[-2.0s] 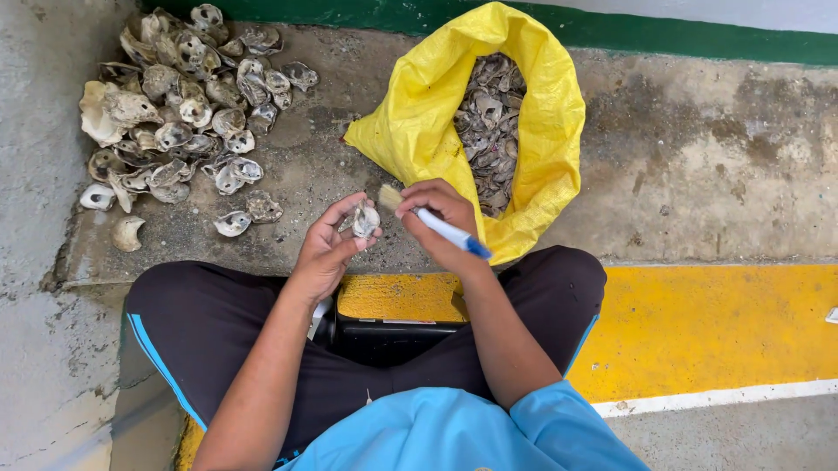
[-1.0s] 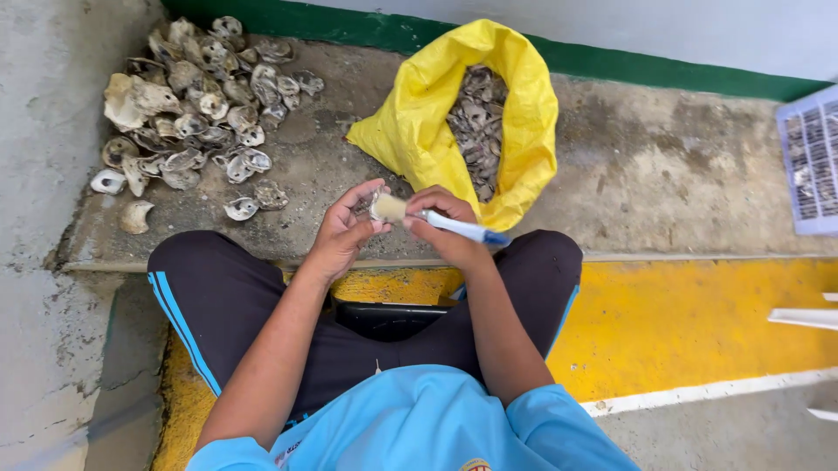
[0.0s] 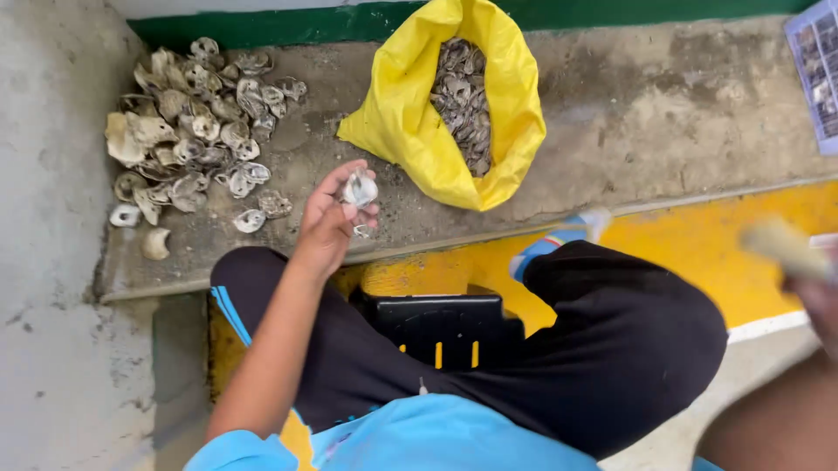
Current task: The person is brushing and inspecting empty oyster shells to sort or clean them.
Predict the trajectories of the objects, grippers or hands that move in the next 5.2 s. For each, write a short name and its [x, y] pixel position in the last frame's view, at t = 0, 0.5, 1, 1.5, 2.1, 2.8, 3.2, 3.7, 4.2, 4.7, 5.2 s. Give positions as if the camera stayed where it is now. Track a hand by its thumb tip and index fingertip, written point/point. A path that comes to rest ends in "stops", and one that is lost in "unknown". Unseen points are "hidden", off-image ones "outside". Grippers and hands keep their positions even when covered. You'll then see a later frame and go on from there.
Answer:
small oyster shell: [359, 190] [424, 171] [446, 140] [440, 146] [425, 153] [427, 165] [428, 162] [426, 162] [416, 165] stops
paintbrush with white and blue handle: [809, 258] [630, 185] [543, 117] [522, 132] [495, 123] [495, 131] [484, 133] [479, 142] [486, 133] [484, 129] [473, 143]
left hand: [352, 213]/[359, 170] [419, 178]/[418, 142] [442, 159]/[441, 114] [438, 168]/[435, 121] [425, 172]/[420, 135] [424, 178]/[423, 141] [429, 179]/[422, 141] [426, 181]/[422, 144] [410, 175]/[415, 152] [395, 174]/[413, 157] [423, 181]/[427, 160]
right hand: [779, 249]/[809, 217] [585, 187]/[575, 174] [495, 145]/[481, 129] [481, 153]/[472, 137] [466, 135]/[456, 121] [459, 144]/[451, 128] [460, 146]/[451, 131] [456, 155]/[447, 142] [453, 153]/[444, 138] [448, 143]/[442, 129] [445, 160]/[433, 144]

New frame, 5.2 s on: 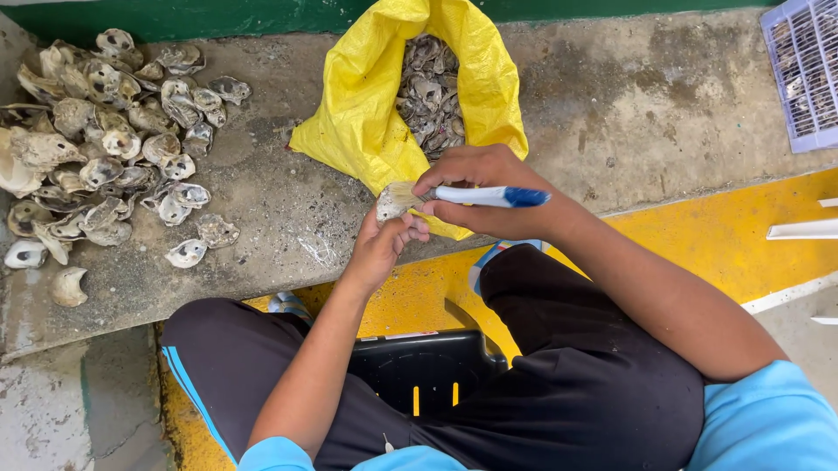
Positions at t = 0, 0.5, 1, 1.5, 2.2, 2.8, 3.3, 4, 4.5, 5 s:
small oyster shell: [394, 203] [398, 208] [398, 207] [404, 217] stops
paintbrush with white and blue handle: [466, 196] [462, 201] [483, 185] [444, 196] [439, 201] [440, 204] [451, 194] [444, 200] [436, 200] [436, 201]
left hand: [404, 217]/[411, 192] [415, 228]/[419, 193] [407, 230]/[419, 191] [416, 242]/[414, 192] [415, 245]/[421, 196] [416, 243]/[427, 200] [419, 244]/[426, 195] [428, 241]/[424, 183] stops
right hand: [432, 213]/[418, 194] [434, 212]/[420, 192] [442, 182]/[437, 166] [434, 211]/[427, 186] [431, 220]/[423, 207] [428, 226]/[425, 216] [432, 220]/[424, 208] [429, 212]/[420, 192] [428, 215]/[408, 191] [427, 211]/[412, 193]

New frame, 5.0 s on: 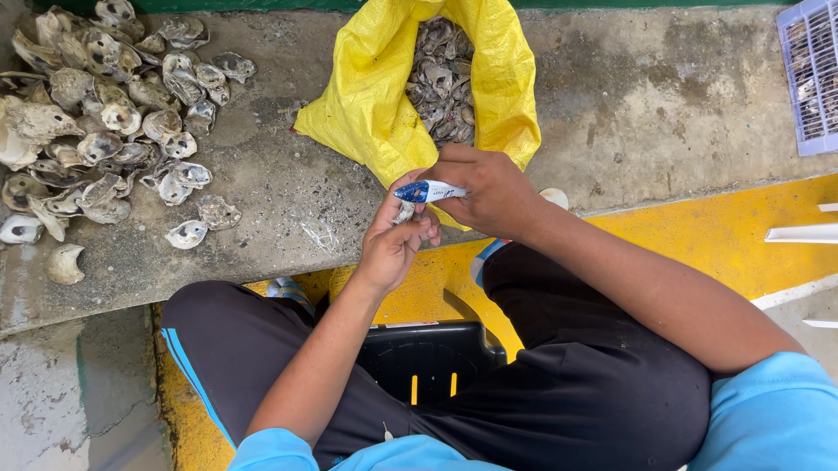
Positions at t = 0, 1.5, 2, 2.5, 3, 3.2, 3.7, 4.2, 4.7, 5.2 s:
small oyster shell: [405, 211] [412, 192] [407, 189] [390, 188] [388, 189] [381, 194] [382, 191] [391, 199] [392, 197] [395, 191]
paintbrush with white and blue handle: [441, 191] [475, 166] [478, 151] [468, 168] [462, 177] [444, 188] [469, 170] [466, 188] [481, 154] [481, 150]
left hand: [425, 228]/[422, 172] [402, 196]/[409, 162] [400, 194]/[403, 158] [393, 190]/[384, 169] [364, 191]/[367, 181] [360, 195]/[364, 186] [357, 192]/[360, 180] [393, 215]/[386, 173] [400, 218]/[392, 164] [405, 216]/[387, 161]
right hand: [432, 201]/[417, 181] [444, 178]/[436, 170] [446, 166]/[440, 143] [445, 181]/[431, 161] [441, 189]/[430, 170] [433, 208]/[415, 189] [451, 184]/[438, 164] [451, 212]/[433, 196] [460, 179]/[450, 160] [455, 187]/[446, 167]

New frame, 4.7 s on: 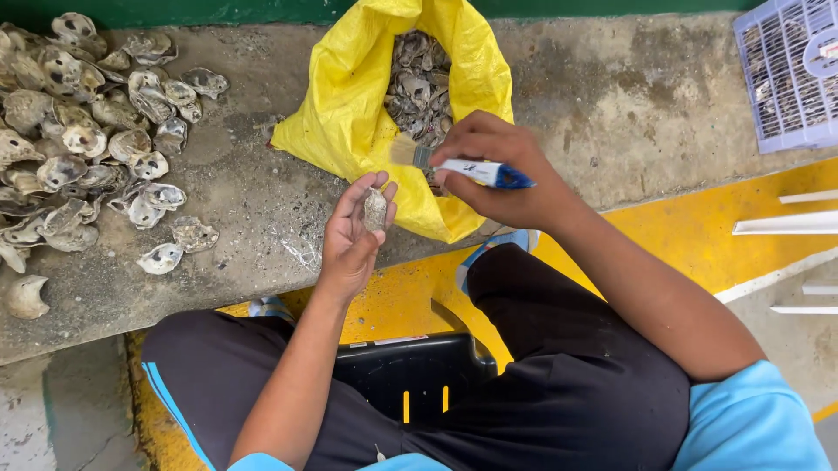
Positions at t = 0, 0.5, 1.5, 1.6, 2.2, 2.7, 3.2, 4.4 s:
paintbrush with white and blue handle: [461, 166] [460, 163] [450, 180] [464, 175] [454, 174] [448, 185] [462, 180] [442, 198]
left hand: [384, 231]/[373, 176] [388, 228]/[368, 174] [389, 232]/[369, 175] [388, 234]/[372, 178] [390, 234]/[377, 174] [385, 223]/[382, 177] [374, 224]/[382, 178] [367, 219]/[380, 181]
right hand: [441, 191]/[431, 173] [437, 199]/[427, 180] [431, 206]/[425, 189] [437, 190]/[434, 172] [433, 195]/[428, 176] [435, 204]/[429, 184] [436, 194]/[436, 179] [430, 212]/[418, 197]

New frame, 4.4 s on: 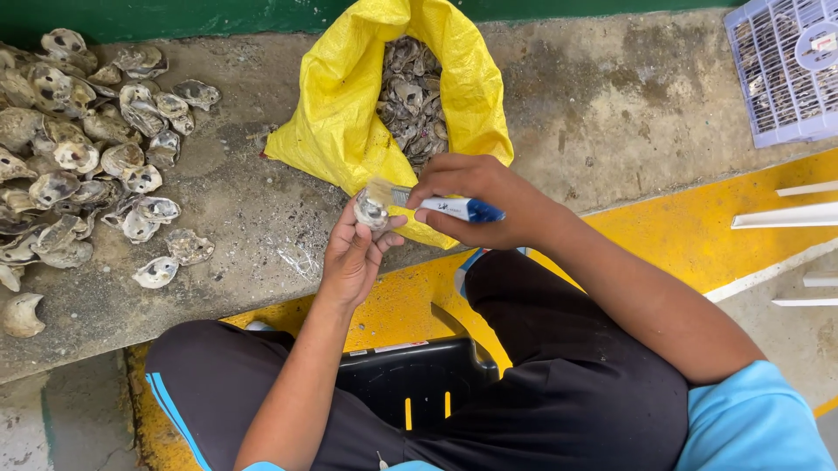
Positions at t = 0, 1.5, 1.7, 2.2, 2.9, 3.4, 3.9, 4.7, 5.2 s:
paintbrush with white and blue handle: [436, 204] [447, 190] [445, 202] [446, 199] [446, 198] [446, 199] [446, 201] [435, 207] [442, 207]
left hand: [361, 226]/[373, 187] [370, 228]/[367, 179] [371, 228]/[367, 180] [378, 229]/[368, 180] [381, 229]/[370, 181] [378, 230]/[373, 181] [391, 231]/[365, 180] [348, 211]/[348, 197] [346, 212]/[343, 200]

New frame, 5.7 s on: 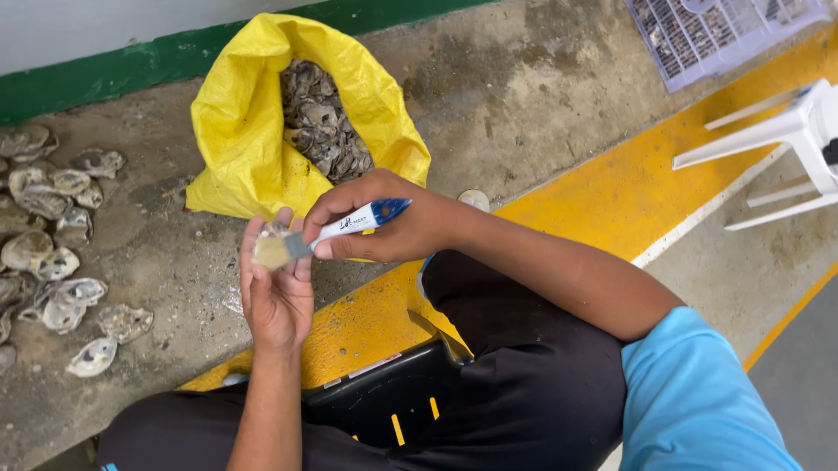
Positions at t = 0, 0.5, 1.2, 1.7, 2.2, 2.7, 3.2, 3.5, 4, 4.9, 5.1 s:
paintbrush with white and blue handle: [333, 232] [324, 233] [322, 212] [324, 227] [323, 235] [329, 230] [331, 221] [329, 233] [332, 235] [329, 248] [333, 235]

